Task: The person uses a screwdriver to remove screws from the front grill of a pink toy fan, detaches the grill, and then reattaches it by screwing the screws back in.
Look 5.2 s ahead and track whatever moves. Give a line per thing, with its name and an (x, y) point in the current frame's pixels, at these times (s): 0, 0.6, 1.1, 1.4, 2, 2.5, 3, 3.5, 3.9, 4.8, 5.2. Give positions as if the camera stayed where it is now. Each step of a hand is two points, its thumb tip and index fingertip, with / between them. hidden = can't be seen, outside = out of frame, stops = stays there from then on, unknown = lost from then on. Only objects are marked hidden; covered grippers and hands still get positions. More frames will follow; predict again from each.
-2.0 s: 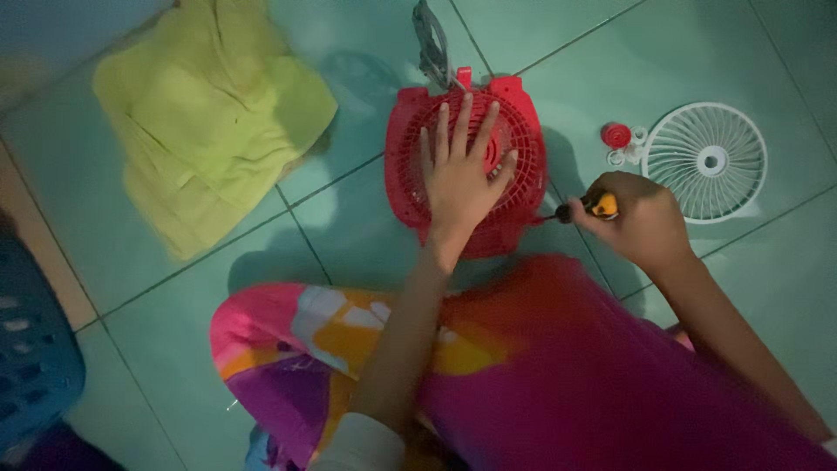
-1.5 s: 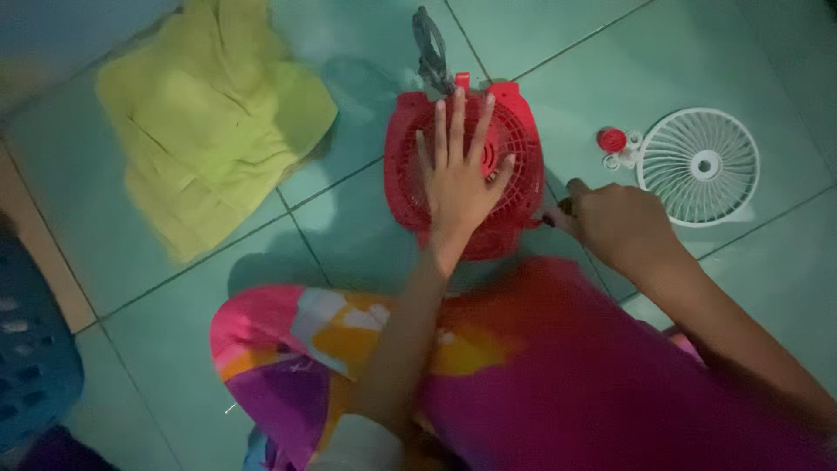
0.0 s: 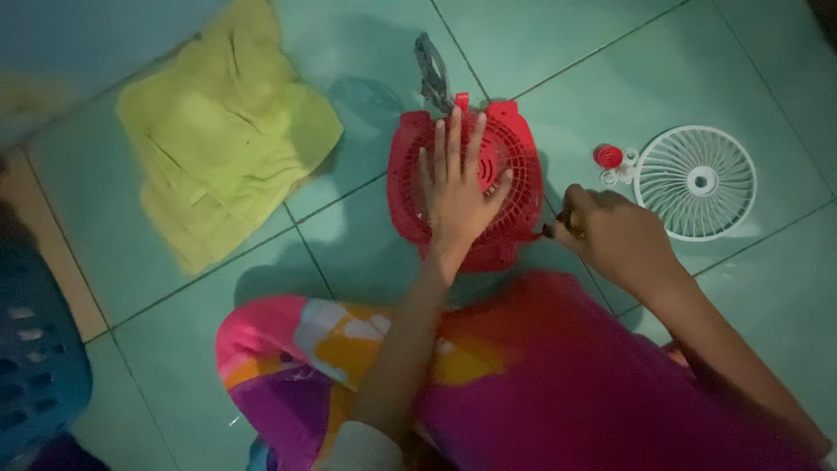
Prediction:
black and yellow screwdriver: (560, 224) (566, 234) (573, 232) (572, 234) (568, 234) (569, 228) (572, 226) (588, 228) (573, 224) (575, 232) (567, 235)
left hand: (510, 170)/(481, 118) (509, 173)/(486, 125) (506, 173)/(495, 134) (506, 174)/(493, 136) (506, 171)/(495, 130) (508, 173)/(495, 125) (509, 166)/(498, 111) (509, 157)/(500, 112) (515, 153)/(513, 107) (513, 154)/(500, 121) (514, 155)/(506, 118)
right hand: (557, 230)/(577, 216) (565, 210)/(595, 222) (573, 226)/(603, 211) (576, 218)/(603, 224) (564, 227)/(588, 221) (561, 224)/(588, 222) (571, 215)/(605, 223) (582, 230)/(617, 215) (560, 231)/(580, 204) (560, 239)/(584, 207) (559, 231)/(591, 227)

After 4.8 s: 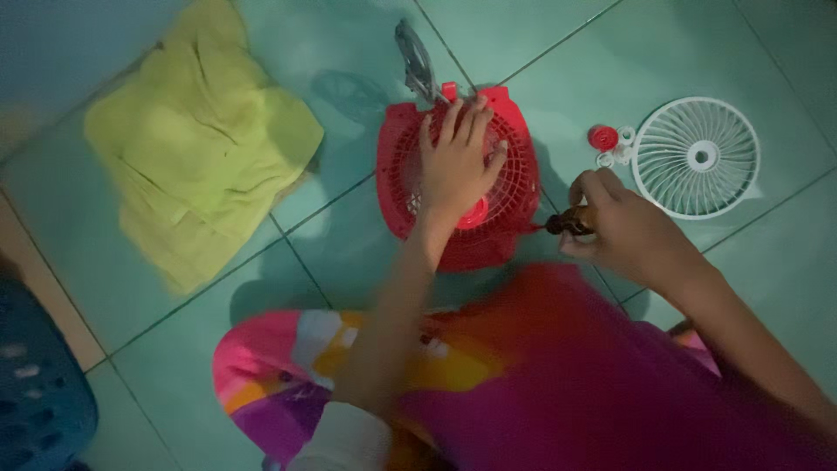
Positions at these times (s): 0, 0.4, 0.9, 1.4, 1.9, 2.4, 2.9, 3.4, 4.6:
left hand: (499, 144)/(484, 110) (501, 145)/(490, 107) (502, 144)/(486, 107) (509, 139)/(488, 100) (498, 126)/(489, 106) (494, 122)/(486, 103) (495, 123)/(485, 100) (498, 125)/(484, 96) (504, 130)/(483, 99)
right hand: (551, 232)/(575, 196) (551, 222)/(584, 215) (575, 215)/(608, 227) (578, 216)/(606, 220) (563, 233)/(593, 187) (555, 230)/(590, 200) (552, 224)/(585, 216) (582, 225)/(604, 196) (568, 236)/(593, 211)

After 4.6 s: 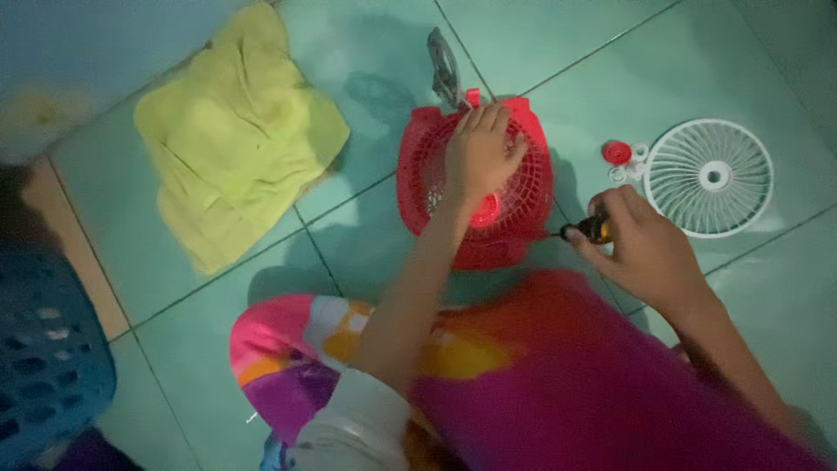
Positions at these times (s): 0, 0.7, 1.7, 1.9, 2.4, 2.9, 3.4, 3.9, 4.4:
black and yellow screwdriver: (582, 230) (562, 231) (566, 222) (571, 225) (582, 226) (577, 221) (591, 221) (594, 220) (587, 216)
left hand: (520, 139)/(503, 110) (518, 169)/(481, 125) (515, 159)/(492, 115) (514, 161)/(496, 114) (515, 163)/(492, 119) (515, 159)/(498, 113) (517, 161)/(507, 114) (518, 161)/(501, 117) (517, 162)/(495, 118)
right hand: (576, 237)/(601, 215) (572, 248)/(552, 211) (555, 234)/(561, 189) (563, 207)/(591, 200) (586, 213)/(604, 199) (575, 209)/(597, 202) (588, 208)/(612, 205) (588, 233)/(609, 203) (588, 211)/(603, 194)

